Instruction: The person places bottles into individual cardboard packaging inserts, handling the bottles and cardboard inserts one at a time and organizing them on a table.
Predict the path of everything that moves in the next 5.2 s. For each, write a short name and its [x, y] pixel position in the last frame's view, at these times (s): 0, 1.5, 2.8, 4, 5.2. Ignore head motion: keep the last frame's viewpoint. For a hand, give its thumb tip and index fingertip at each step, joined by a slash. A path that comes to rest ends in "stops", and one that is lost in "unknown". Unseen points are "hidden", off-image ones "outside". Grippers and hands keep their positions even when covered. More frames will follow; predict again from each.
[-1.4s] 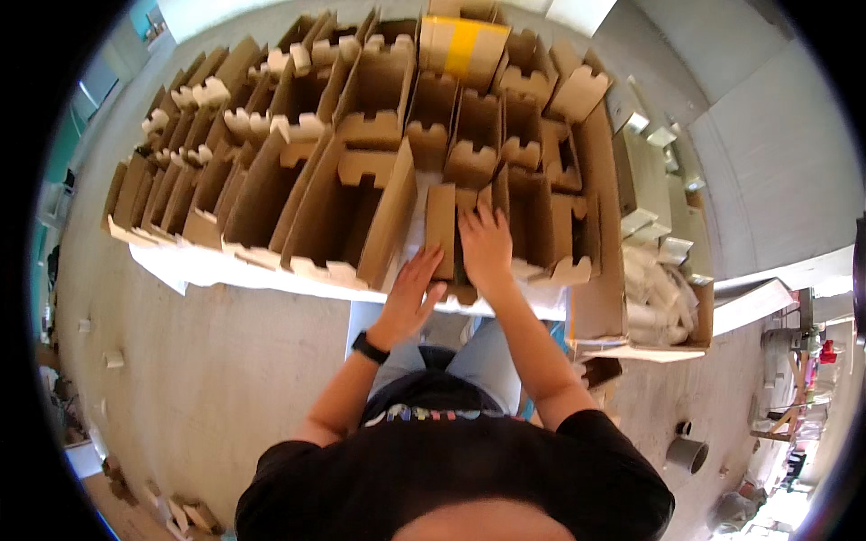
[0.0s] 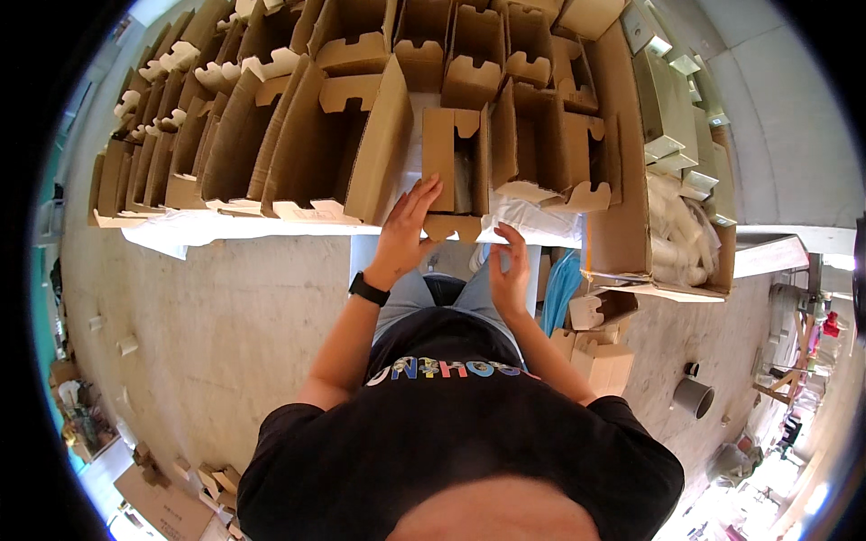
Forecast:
small brown cardboard box: [455, 165] [449, 157] [602, 51] stops
small brown cardboard box: [529, 143] [529, 143] [529, 143] [502, 148] [464, 152]
left hand: [446, 234]/[440, 184] [425, 205]/[419, 184] [396, 235]/[403, 221] [464, 222]/[469, 195] [444, 201]/[448, 180]
right hand: [495, 247]/[502, 225] [426, 215]/[477, 182] [589, 68]/[646, 60] [548, 183]/[550, 177] unknown

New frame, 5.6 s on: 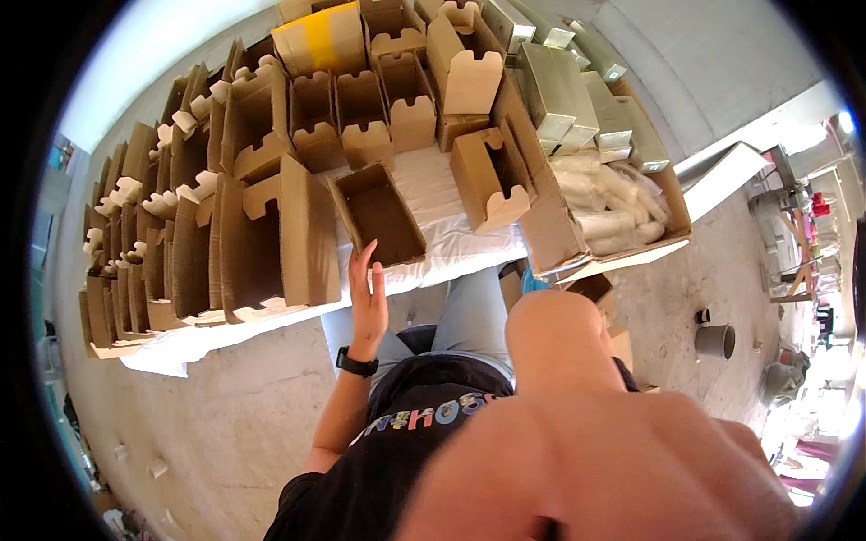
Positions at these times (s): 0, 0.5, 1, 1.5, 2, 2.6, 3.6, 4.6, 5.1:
white bottle in plastic bag: hidden hidden hidden hidden hidden [645, 216] [605, 233] [635, 198] [405, 251]
left hand: [378, 262]/[377, 241] [379, 265]/[376, 243] [377, 266]/[373, 245] [379, 266]/[374, 245] [376, 266]/[368, 244] [374, 279]/[384, 256] [386, 271]/[359, 244] [389, 271]/[362, 243] [395, 270]/[352, 240]

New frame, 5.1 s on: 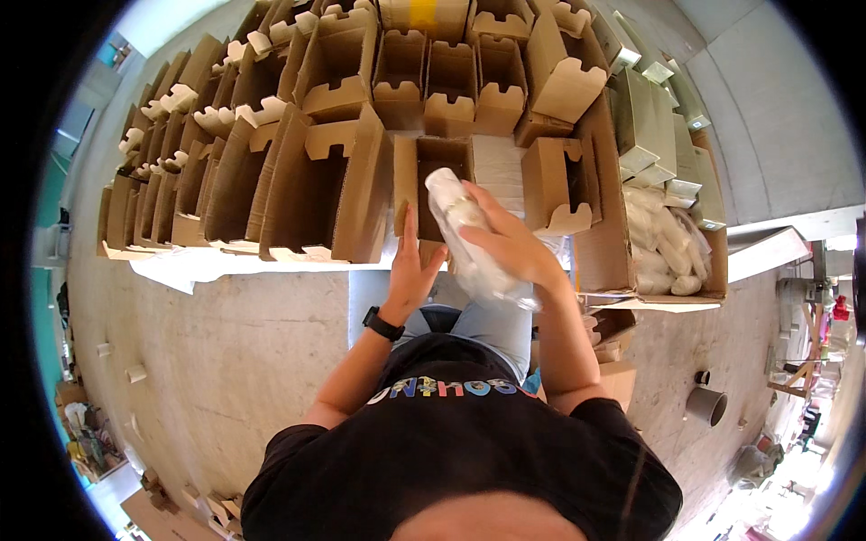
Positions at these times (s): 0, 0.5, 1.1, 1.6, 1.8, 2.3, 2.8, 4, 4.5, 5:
small brown cardboard box: [436, 189] [438, 183] [444, 189] [443, 202] [443, 196] [444, 195] [452, 193] [452, 196] [442, 198] [437, 194]
white bottle in plastic bag: [470, 237] [432, 195] [423, 199] [427, 197] [427, 197] [427, 197] [427, 197] [427, 197] hidden hidden
left hand: [442, 249]/[408, 207] [450, 247]/[411, 203] [446, 244]/[412, 203] [441, 270]/[407, 213] [444, 257]/[407, 211] [428, 238]/[380, 206] [431, 237]/[406, 207] [425, 232]/[423, 215] [424, 232]/[421, 215] [420, 233]/[404, 205]
right hand: [467, 229]/[472, 185] [425, 197]/[449, 155] [448, 201]/[449, 177] [491, 218]/[482, 202] [492, 225]/[485, 207] [494, 226]/[486, 205] [480, 179]/[469, 146] [473, 179]/[469, 150] [441, 175]/[449, 153] [411, 190]/[434, 152]

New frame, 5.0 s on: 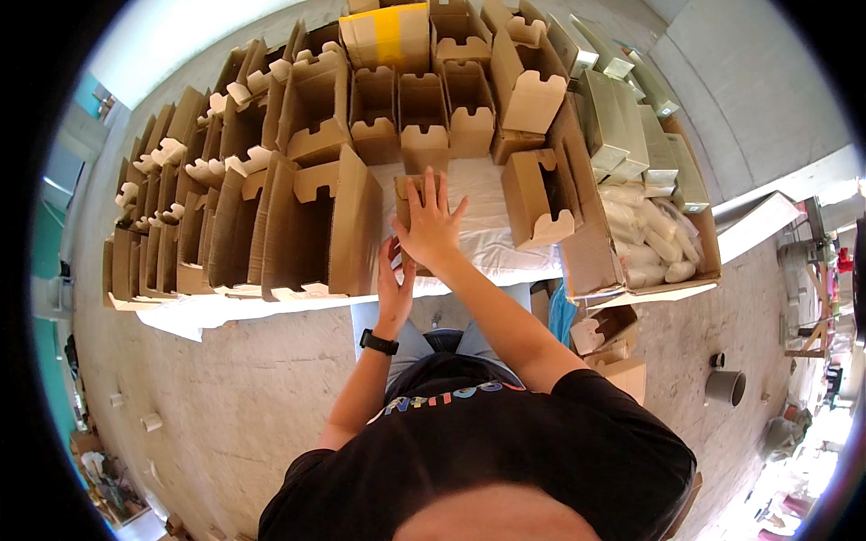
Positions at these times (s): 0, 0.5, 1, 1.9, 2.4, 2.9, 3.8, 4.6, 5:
small brown cardboard box: [421, 223] [461, 211] [492, 194] stops
small brown cardboard box: [468, 107] [468, 107] [468, 107] [474, 88] [433, 129] [430, 230] [416, 231] [412, 238] [413, 238]
left hand: [411, 262]/[392, 238] [412, 277]/[395, 253] [414, 298]/[405, 277] [400, 317]/[392, 297] [410, 318]/[403, 297] [414, 305]/[410, 279] [406, 288]/[391, 263] [416, 295]/[391, 265] [418, 295]/[394, 265]
right hand: [396, 222]/[413, 183] [441, 214]/[457, 174] [470, 167]/[488, 137] [473, 110]/[469, 101] [455, 209]/[448, 202] [425, 297]/[427, 293] [440, 317]/[427, 304] [611, 199]/[618, 190] [611, 220]/[621, 205]

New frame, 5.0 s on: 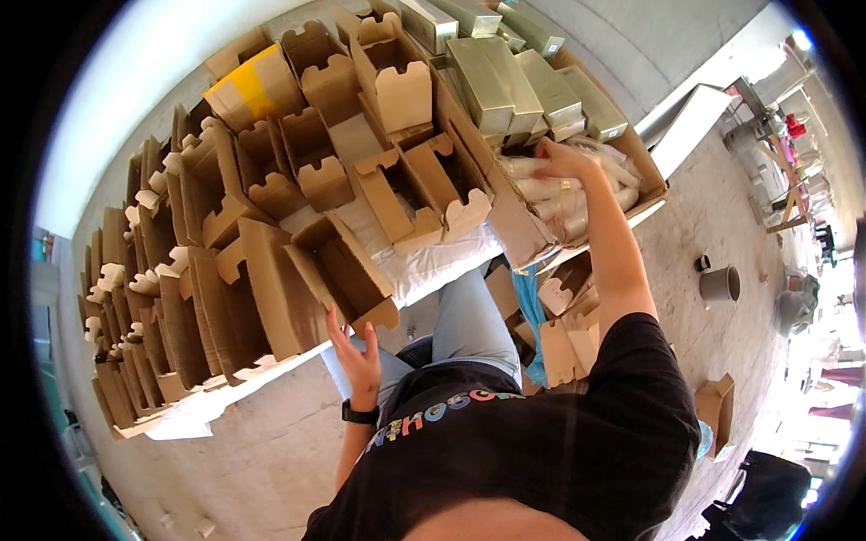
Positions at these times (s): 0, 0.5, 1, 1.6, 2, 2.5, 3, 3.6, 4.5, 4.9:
white bottle in plastic bag: [533, 168] [534, 164] [575, 141] [375, 266] [341, 279] [344, 255] [344, 269] [344, 269] hidden hidden
left hand: [366, 326]/[333, 306] [367, 326]/[335, 306] [367, 325]/[335, 305] [373, 322]/[336, 301] [376, 324]/[336, 304] [374, 318]/[331, 300] [369, 318]/[328, 302] [363, 317]/[322, 300] [373, 320]/[342, 291] [377, 320]/[346, 292]
right hand: [534, 177]/[539, 158] [546, 182]/[541, 151] [567, 149]/[572, 139] [401, 263]/[375, 236] [335, 286]/[338, 254] [344, 283]/[347, 235] [379, 263]/[367, 247] [362, 241]/[342, 206] [370, 255]/[357, 239] [366, 257]/[355, 241]

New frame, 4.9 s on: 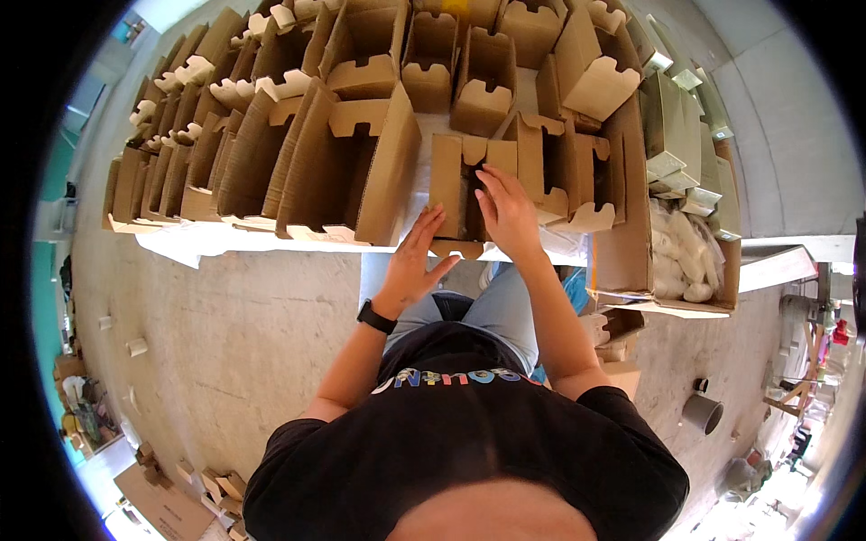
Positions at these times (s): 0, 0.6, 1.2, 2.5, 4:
small brown cardboard box: [468, 192] [468, 186] [455, 185] [540, 50] [532, 78]
small brown cardboard box: [484, 81] [484, 81] [484, 81] [484, 81] [481, 106]
left hand: [457, 257]/[443, 214] [448, 237]/[441, 212] [440, 229]/[424, 201] [409, 302]/[409, 297] [409, 296]/[409, 293]
right hand: [483, 195]/[483, 175] [518, 226]/[522, 208] [449, 232]/[460, 206] [517, 71]/[537, 42] [481, 133]/[480, 132]

